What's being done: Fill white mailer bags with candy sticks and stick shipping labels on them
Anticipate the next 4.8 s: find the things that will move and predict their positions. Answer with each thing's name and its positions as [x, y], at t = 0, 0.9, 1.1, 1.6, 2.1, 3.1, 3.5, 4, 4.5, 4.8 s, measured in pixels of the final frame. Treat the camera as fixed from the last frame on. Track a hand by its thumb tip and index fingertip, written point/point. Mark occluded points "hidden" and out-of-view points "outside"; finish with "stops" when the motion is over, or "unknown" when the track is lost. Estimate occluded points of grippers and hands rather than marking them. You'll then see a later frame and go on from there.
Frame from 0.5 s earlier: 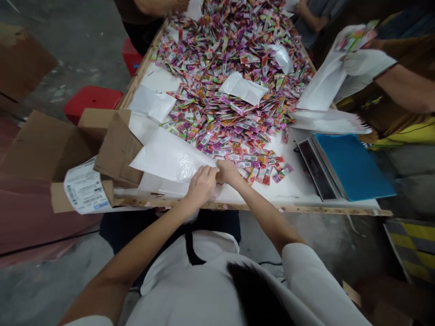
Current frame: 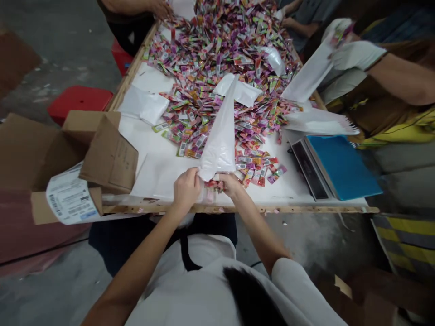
white bubble mailer bag: [221, 140] [181, 162] [181, 166] [172, 177] [172, 173] [164, 179] [164, 179] [164, 174] [168, 176] [171, 179]
bunch of colorful candy sticks: [215, 185] [200, 195] [202, 196] [204, 193] [202, 195] [186, 198] hidden hidden hidden hidden
left hand: [196, 177]/[200, 171] [197, 182]/[195, 183] [201, 187]/[201, 186] [208, 205]/[205, 212] [198, 207]/[199, 205] [195, 213]/[195, 227] [194, 216]/[193, 228] [183, 211]/[181, 229] [180, 211]/[179, 230] [180, 214]/[179, 222]
right hand: [212, 175]/[215, 175] [192, 206]/[198, 187] [197, 208]/[204, 189] [196, 203]/[204, 182] [194, 202]/[204, 179] [194, 202]/[191, 196] [181, 204]/[178, 202] [179, 200]/[183, 198] unknown

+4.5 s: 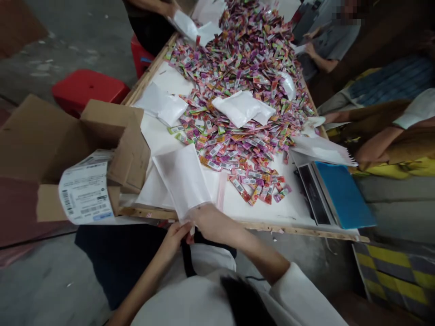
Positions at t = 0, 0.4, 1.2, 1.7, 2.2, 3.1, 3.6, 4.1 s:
white bubble mailer bag: [184, 181] [187, 185] [183, 180] [184, 182] [186, 188] [186, 191] [184, 195] [183, 195]
left hand: [193, 221]/[190, 240] [195, 224]/[190, 232] [203, 231]/[194, 240] [195, 224]/[191, 225] [179, 222]/[179, 228] [176, 224]/[173, 231] [166, 222]/[164, 231] [154, 235]/[178, 223]

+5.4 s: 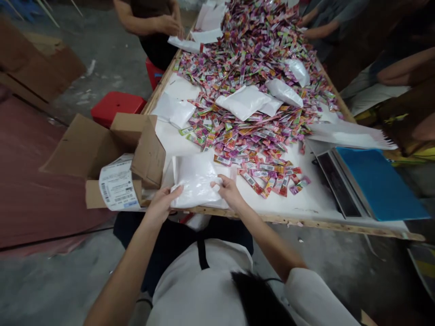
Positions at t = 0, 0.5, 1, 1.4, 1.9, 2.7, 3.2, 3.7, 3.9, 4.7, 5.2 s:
white bubble mailer bag: [196, 179] [198, 126] stops
bunch of colorful candy sticks: hidden hidden hidden hidden [231, 155] [241, 161] [240, 159] [274, 158] [274, 167] [263, 164] [300, 173]
left hand: [184, 186]/[182, 186] [189, 159]/[178, 150] [212, 180]/[213, 175] [202, 152]/[198, 147] [217, 160]/[220, 152] [235, 153]/[233, 150] [236, 164]/[234, 160] [252, 160]/[249, 151] [249, 170]/[251, 168] [248, 152]/[250, 150] [269, 172]/[266, 164]
right hand: [210, 183]/[212, 183] [231, 140]/[232, 139] [240, 190]/[234, 183] [253, 184]/[252, 180] [246, 154]/[241, 143] [246, 176]/[241, 173] [250, 160]/[246, 155] [281, 153]/[284, 151] [279, 168]/[282, 167] [269, 173]/[264, 168] [297, 170]/[301, 167]

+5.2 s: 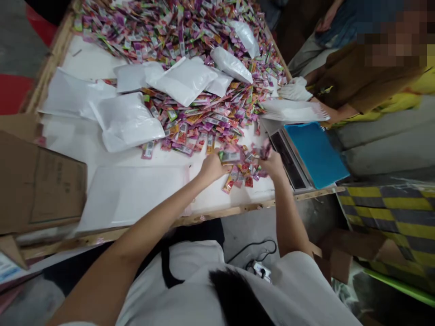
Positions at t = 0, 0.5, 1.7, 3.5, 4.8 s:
bunch of colorful candy sticks: [255, 159] [288, 147] [251, 171] [186, 183] [193, 170]
left hand: [225, 164]/[222, 155] [210, 160]/[212, 157] [240, 182]/[238, 174] [187, 186]/[180, 174] [186, 172]/[178, 184]
right hand: [252, 156]/[256, 153] [270, 149]/[270, 148] [264, 175]/[263, 169] [191, 182]/[193, 173] unknown

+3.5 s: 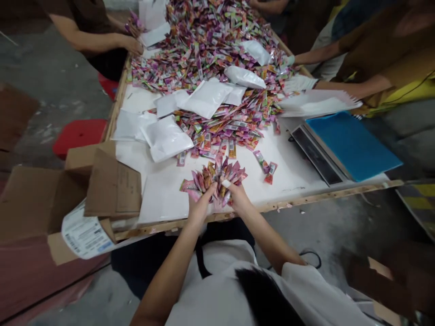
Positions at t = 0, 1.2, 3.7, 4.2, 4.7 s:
white bubble mailer bag: [170, 195] [170, 195] [170, 195] [170, 195] [178, 190]
bunch of colorful candy sticks: [216, 180] [221, 170] [198, 196] [217, 184] [233, 174]
left hand: [217, 182]/[210, 173] [215, 172]/[209, 182] [204, 212]/[198, 193] [202, 204]/[191, 184] [208, 193]/[209, 185]

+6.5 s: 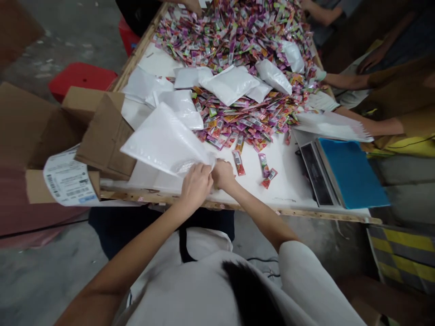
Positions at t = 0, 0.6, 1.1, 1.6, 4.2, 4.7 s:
white bubble mailer bag: [167, 142] [217, 126] [170, 138] [181, 162] [168, 179] [169, 178]
bunch of colorful candy sticks: [211, 176] [216, 184] [202, 194] [188, 203] hidden hidden
left hand: [208, 177]/[213, 174] [195, 180]/[200, 178] [200, 191]/[193, 172] [184, 189]/[187, 190] [180, 220]/[178, 229] [178, 223]/[175, 231]
right hand: [211, 170]/[212, 167] [213, 168]/[211, 167] [191, 191]/[187, 181] [187, 210]/[184, 189] unknown

